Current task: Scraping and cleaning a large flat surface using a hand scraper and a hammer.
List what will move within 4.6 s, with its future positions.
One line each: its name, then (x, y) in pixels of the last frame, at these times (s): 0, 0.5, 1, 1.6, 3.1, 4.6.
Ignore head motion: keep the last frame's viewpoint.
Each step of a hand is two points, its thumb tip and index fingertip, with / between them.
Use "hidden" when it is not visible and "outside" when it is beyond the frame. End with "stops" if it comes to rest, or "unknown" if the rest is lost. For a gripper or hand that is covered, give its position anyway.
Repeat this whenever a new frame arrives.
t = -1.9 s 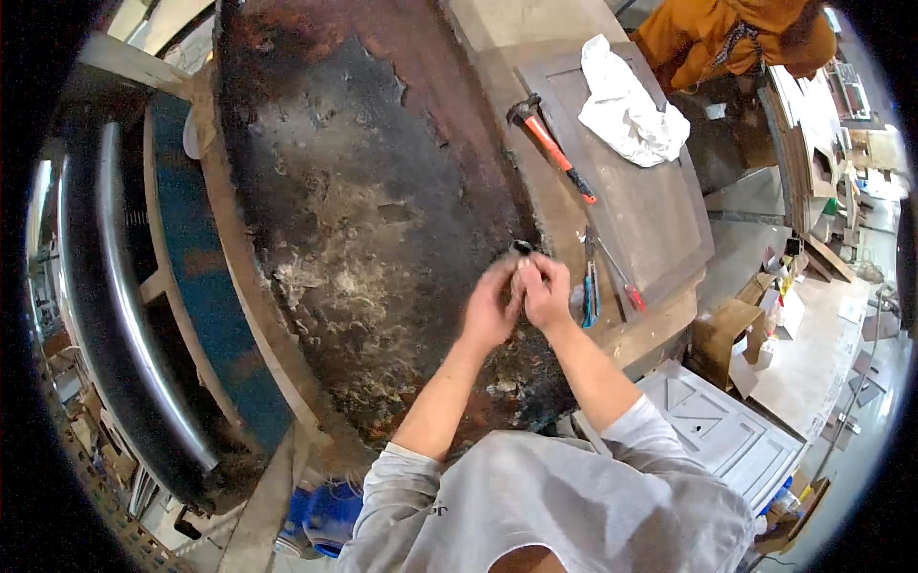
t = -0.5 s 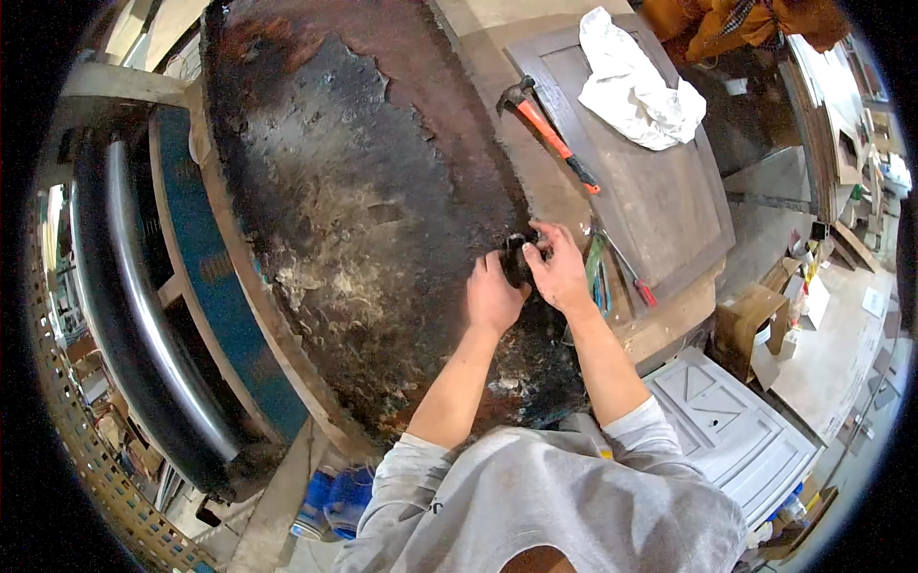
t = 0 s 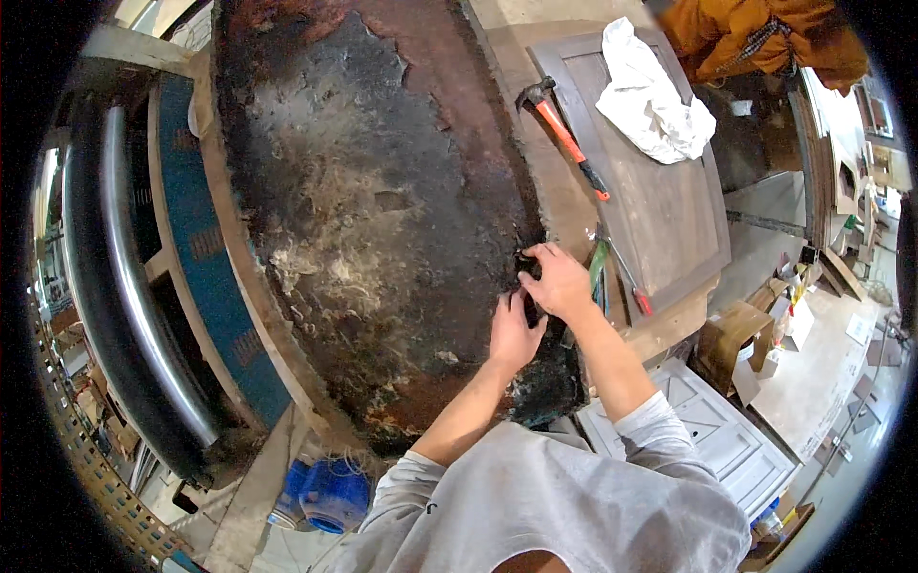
black piece of peeled residue: (528, 279) (513, 245) (506, 240) (387, 251) hidden hidden
left hand: (542, 314)/(526, 292) (506, 254)/(502, 238) (513, 239)/(505, 238) (400, 245)/(399, 240) (261, 307)/(254, 281) (512, 258)/(515, 247)
right hand: (530, 273)/(528, 256) (532, 257)/(526, 241) (526, 264)/(530, 253) (526, 257)/(529, 247) (585, 366)/(588, 358) (559, 263)/(562, 251)

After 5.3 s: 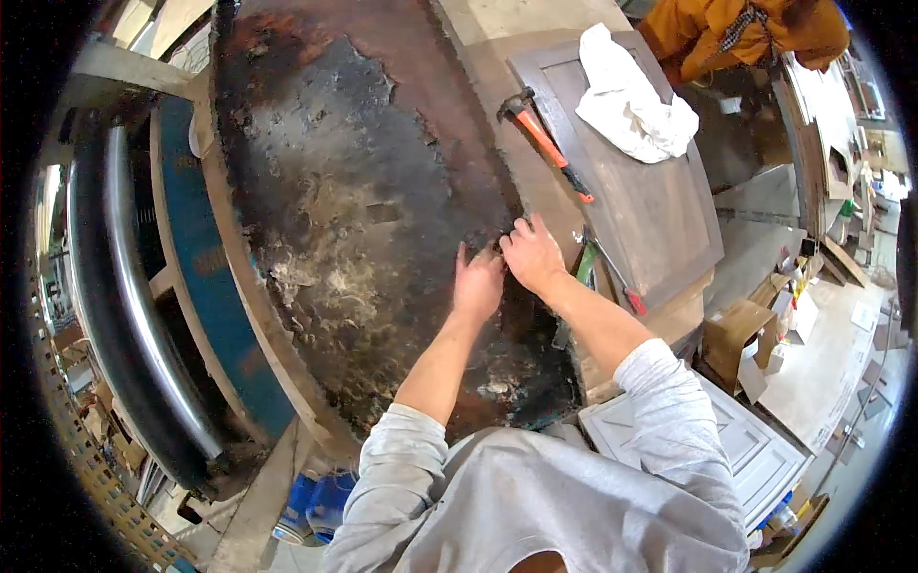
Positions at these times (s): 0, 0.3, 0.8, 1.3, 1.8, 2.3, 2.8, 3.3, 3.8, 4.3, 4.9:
green flat metal scraper: (584, 268) (584, 268) (584, 268) (584, 268) (591, 284) (499, 287) (460, 280) (437, 188) (486, 195) (485, 196) (502, 192)
orange-handled claw hammer: (545, 143) (545, 143) (545, 143) (545, 143) (545, 143) (545, 143) (545, 143) (545, 143) (541, 137) (569, 132) (460, 26)
left hand: (500, 264)/(500, 255) (505, 275)/(506, 269) (512, 305)/(511, 301) (519, 300)/(513, 283) (518, 276)/(504, 256) (491, 304)/(491, 291) (437, 283)/(439, 275) (419, 161)/(425, 163) (478, 170)/(485, 173) (477, 173)/(485, 175) (496, 178)/(500, 173)
right hand: (512, 252)/(512, 243) (518, 258)/(519, 256) (522, 289)/(517, 289) (562, 314)/(560, 292) (579, 312)/(590, 300) (518, 324)/(511, 312) (506, 319)/(504, 299) (597, 282)/(602, 272) (552, 164)/(561, 144) (577, 149)/(582, 129) (497, 63)/(499, 45)

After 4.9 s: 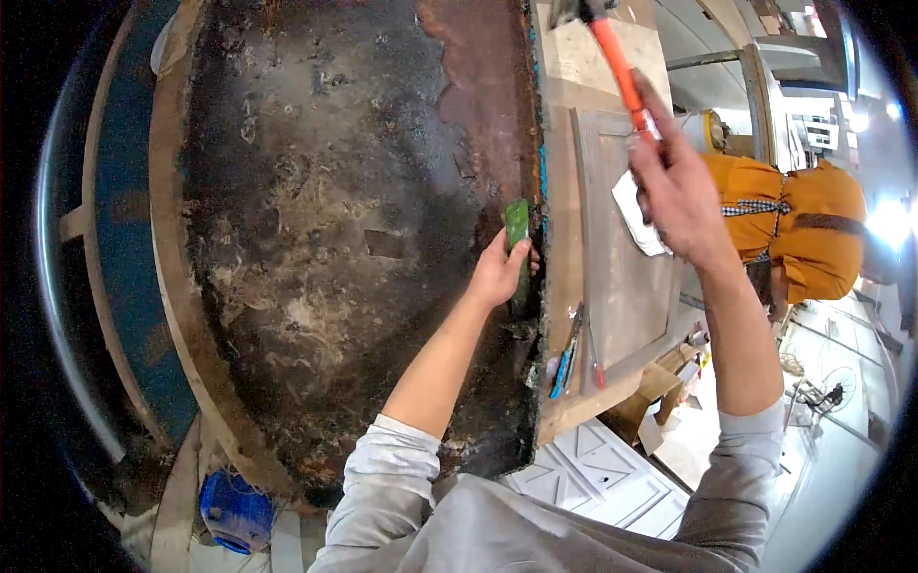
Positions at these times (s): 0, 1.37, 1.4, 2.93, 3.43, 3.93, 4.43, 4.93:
green flat metal scraper: (519, 249) (530, 249) (530, 250) (528, 258) (526, 263) (535, 271) stops
orange-handled claw hammer: (625, 89) (577, 108) (560, 197) (648, 10) (626, 77) (563, 238) (583, 138) (612, 83)
left hand: (527, 237)/(528, 231) (536, 261)/(532, 241) (536, 260)/(532, 240) (532, 275)/(528, 257) (533, 279)/(530, 264) (530, 284)/(524, 273) stops
right hand: (640, 152)/(631, 123) (618, 193)/(606, 166) (613, 226)/(597, 200) (639, 87)/(642, 43) (642, 157)/(640, 130) (622, 239)/(609, 208) (634, 182)/(624, 137) (643, 154)/(642, 118)

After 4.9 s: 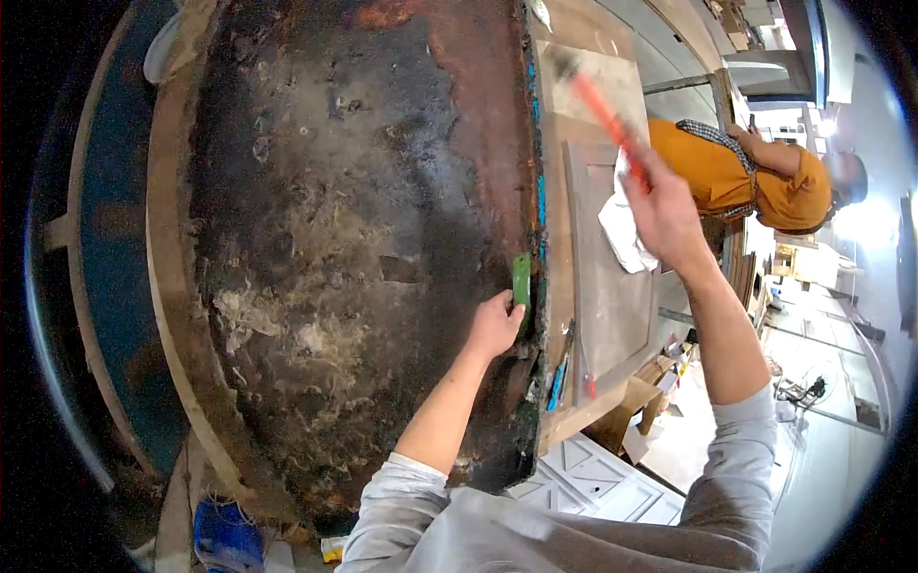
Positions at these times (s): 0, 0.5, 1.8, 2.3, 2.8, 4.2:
orange-handled claw hammer: (607, 122) (660, 76) (620, 121) (560, 201) (564, 259) (584, 217)
right hand: (629, 182)/(627, 149) (632, 154)/(639, 126) (611, 205)/(603, 169) (610, 220)/(605, 190) (605, 263)/(582, 248) (621, 255)/(607, 223)

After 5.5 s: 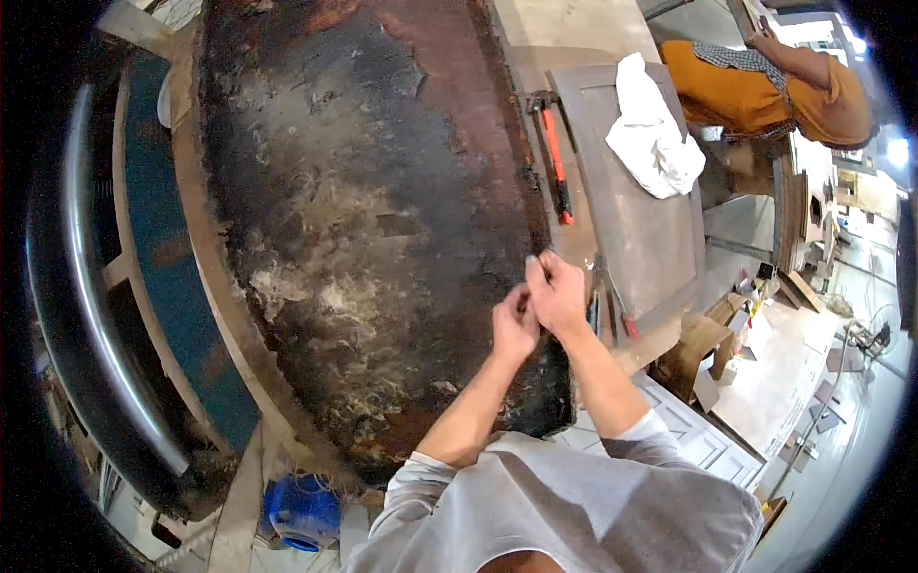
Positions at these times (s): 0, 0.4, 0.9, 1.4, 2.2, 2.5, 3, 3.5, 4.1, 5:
green flat metal scraper: hidden (526, 281) (529, 260) hidden hidden (535, 258) (546, 187) (563, 180) stops
left hand: (533, 297)/(533, 284) (523, 273)/(519, 263) (523, 255)/(511, 254) (541, 320)/(536, 313) (535, 321)/(522, 305) (550, 314)/(520, 297) (557, 303)/(531, 288) (532, 318)/(524, 306) (534, 327)/(527, 318) (528, 364)/(526, 354)
right hand: (531, 260)/(540, 274) (497, 244)/(512, 254) (492, 204)/(496, 218) (522, 305)/(538, 311) (495, 238)/(509, 255) (522, 181)/(519, 198) (609, 197)/(616, 190) (530, 258)/(543, 244) (541, 307)/(538, 301) (537, 346)/(536, 344)

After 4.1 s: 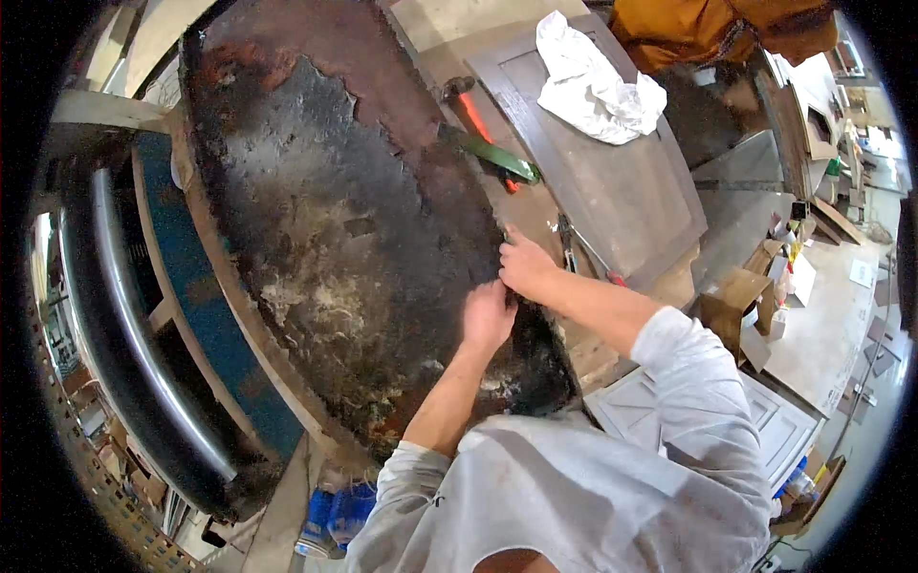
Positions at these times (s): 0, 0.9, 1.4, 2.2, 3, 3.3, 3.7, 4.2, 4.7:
green flat metal scraper: (489, 152) (489, 152) (489, 152) (489, 152) (473, 226) (478, 270) (465, 241) (435, 269) hidden
blue-handled pliers: (568, 249) (568, 249) (568, 249) (568, 249) (568, 249) (568, 249) (572, 273) (553, 285) (553, 285)
left hand: (512, 300)/(503, 293) (512, 338)/(507, 328) (508, 344)/(508, 331) (512, 326)/(502, 309) (469, 246)/(467, 234) (460, 248)/(452, 239) (456, 229)/(438, 221) (427, 280)/(419, 268) (440, 278)/(445, 264)
right hand: (514, 280)/(512, 274) (516, 319)/(518, 317) (522, 329)/(517, 323) (537, 251)/(542, 228) (491, 259)/(492, 226) (505, 274)/(507, 249) (578, 287)/(590, 273) (601, 279)/(614, 262) (498, 165)/(506, 149)

